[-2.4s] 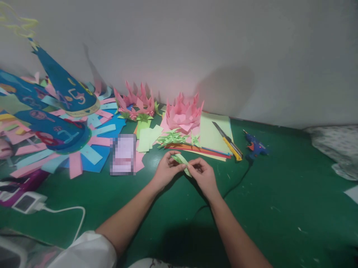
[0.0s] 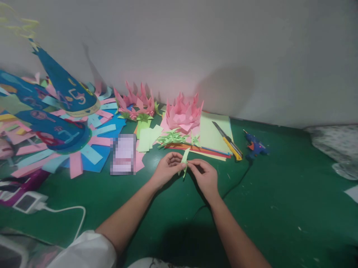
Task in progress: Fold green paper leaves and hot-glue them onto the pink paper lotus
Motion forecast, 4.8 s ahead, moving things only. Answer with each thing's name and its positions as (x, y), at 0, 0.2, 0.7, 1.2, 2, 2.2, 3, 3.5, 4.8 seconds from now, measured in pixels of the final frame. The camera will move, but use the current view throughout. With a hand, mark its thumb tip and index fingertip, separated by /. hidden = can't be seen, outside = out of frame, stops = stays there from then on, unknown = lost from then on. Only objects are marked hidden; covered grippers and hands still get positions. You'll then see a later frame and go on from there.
light green folded paper leaf: (185, 162) (185, 162) (183, 165) (182, 167) (181, 171) stops
left hand: (187, 165)/(182, 159) (186, 163)/(182, 159) (181, 163)/(182, 162) (178, 163)/(181, 166) (180, 166)/(182, 166) (179, 170)/(181, 166) (179, 166)/(181, 166) (178, 167)/(182, 166) (179, 170)/(183, 168)
right hand: (189, 164)/(189, 164) (192, 163)/(190, 163) (189, 164)/(187, 166) (186, 166)/(184, 168) (185, 168)/(184, 169) (186, 168)/(184, 169) (186, 169)/(185, 168) (185, 174)/(184, 167) (186, 171)/(185, 170)

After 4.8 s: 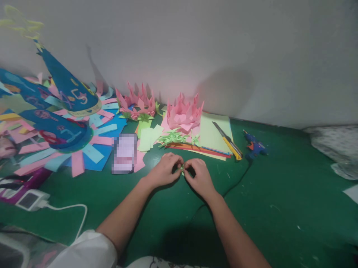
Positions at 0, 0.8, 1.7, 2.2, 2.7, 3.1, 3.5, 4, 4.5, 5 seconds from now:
blue hot glue gun: (256, 146) (256, 146) (256, 146) (256, 146) (256, 146) (256, 146) (255, 146) (279, 149) (235, 166) (234, 179)
left hand: (180, 169)/(183, 167) (180, 166)/(183, 166) (178, 167)/(182, 167) (178, 168)/(182, 169) (179, 170)/(182, 171) (178, 171)/(185, 169) (182, 176)/(185, 171) (183, 169)/(185, 170) (185, 169)/(181, 166) (183, 173)/(178, 161)
right hand: (186, 170)/(186, 170) (185, 169)/(185, 169) (188, 170)/(187, 170) (189, 171)/(187, 171) (187, 171)/(184, 170) (231, 154)/(230, 149) (250, 146)/(261, 150) (268, 158)/(266, 160) (230, 178)/(228, 176) (223, 185)/(216, 180)

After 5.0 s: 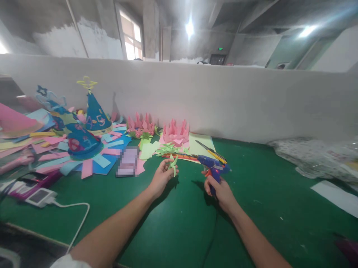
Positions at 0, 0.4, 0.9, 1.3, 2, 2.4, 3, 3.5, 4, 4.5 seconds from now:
light green folded paper leaf: (174, 164) (178, 166) (177, 167) (180, 173) (176, 175) stops
blue hot glue gun: (214, 168) (208, 174) (205, 179) (212, 185) (207, 186) (207, 191) (210, 192) (212, 192) (212, 192) (216, 178)
left hand: (176, 168)/(172, 162) (179, 168)/(176, 164) (178, 170)/(176, 165) (182, 177)/(180, 173) (177, 179)/(175, 175) (179, 180)/(176, 176) (180, 180)/(176, 175) (180, 181)/(176, 176) (179, 181)/(176, 176) (176, 182)/(174, 176)
right hand: (207, 174)/(203, 176) (203, 180)/(198, 180) (200, 186)/(199, 187) (207, 192)/(204, 194) (201, 193)/(200, 196) (201, 199)/(202, 204) (203, 199)/(206, 205) (203, 198)/(208, 204) (204, 197)/(208, 204) (208, 184)/(209, 188)

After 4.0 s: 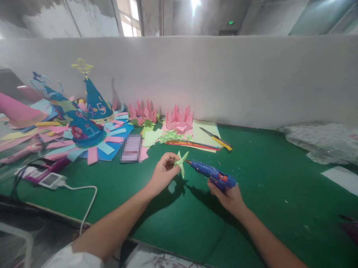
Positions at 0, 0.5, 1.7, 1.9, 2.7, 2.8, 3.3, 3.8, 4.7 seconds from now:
light green folded paper leaf: (181, 162) (179, 163) (183, 168) (184, 170) (182, 175) (182, 175) (184, 173) stops
blue hot glue gun: (216, 176) (221, 162) (199, 170) stops
left hand: (182, 166)/(178, 161) (179, 167)/(177, 161) (186, 172)/(184, 168) (186, 173)/(185, 172) (190, 175)/(186, 172) (191, 174)/(185, 172) (192, 179)/(189, 172) (188, 178)/(191, 174) (190, 174)/(184, 170)
right hand: (207, 182)/(211, 188) (212, 169)/(213, 173) (194, 173)/(189, 162) (194, 173)/(190, 167) (192, 174)/(189, 174) (191, 174)/(190, 173) (193, 174)/(191, 176) (194, 174)/(192, 176) (194, 175)/(191, 170)

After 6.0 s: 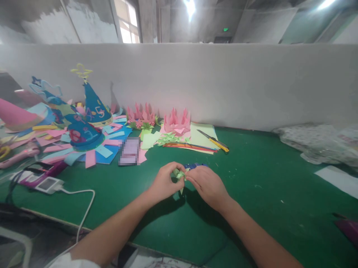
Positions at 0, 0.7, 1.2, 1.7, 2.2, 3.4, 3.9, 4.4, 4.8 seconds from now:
light green folded paper leaf: (181, 178) (180, 181) (180, 183) (182, 179) (207, 148) stops
blue hot glue gun: (195, 168) (195, 168) (195, 168) (195, 168) (195, 168) (195, 168) (195, 168) (198, 170) (207, 154)
left hand: (182, 178)/(185, 174) (183, 177)/(186, 176) (183, 181)/(185, 180) (183, 177)/(186, 176) (177, 169)/(181, 166) (181, 165)/(176, 155) (181, 164)/(177, 161) (178, 161)/(175, 158) (176, 159)/(172, 155)
right hand: (190, 178)/(184, 178) (188, 177)/(184, 175) (187, 177)/(187, 179) (189, 172)/(190, 174) (213, 143)/(211, 144) (187, 161)/(179, 153) (193, 166)/(195, 163) (204, 181)/(206, 180) (206, 165)/(208, 171)

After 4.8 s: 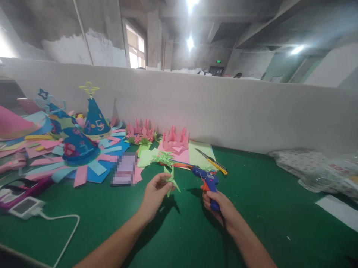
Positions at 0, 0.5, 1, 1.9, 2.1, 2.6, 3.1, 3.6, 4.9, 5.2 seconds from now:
blue hot glue gun: (208, 180) (208, 182) (210, 188) (208, 191) (211, 190) (212, 191) (215, 190) (213, 186) (199, 202) (199, 202)
light green folded paper leaf: (171, 180) (173, 181) (175, 183) (174, 182) (176, 182) (175, 183) (177, 184) (177, 185) (184, 195) (184, 196)
left hand: (174, 182)/(170, 176) (175, 183)/(171, 176) (176, 184)/(173, 179) (176, 185)/(173, 178) (177, 186)/(173, 179) (178, 186)/(174, 179) (179, 187)/(175, 181) (179, 188)/(175, 181) (185, 203)/(188, 198) (183, 203)/(186, 197)
right hand: (205, 190)/(207, 197) (206, 192)/(205, 205) (207, 196)/(202, 199) (206, 200)/(207, 209) (207, 198)/(209, 208) (208, 201)/(212, 212) (210, 198)/(215, 213) (212, 195)/(212, 197) (189, 207)/(192, 208) (192, 204)/(191, 202)

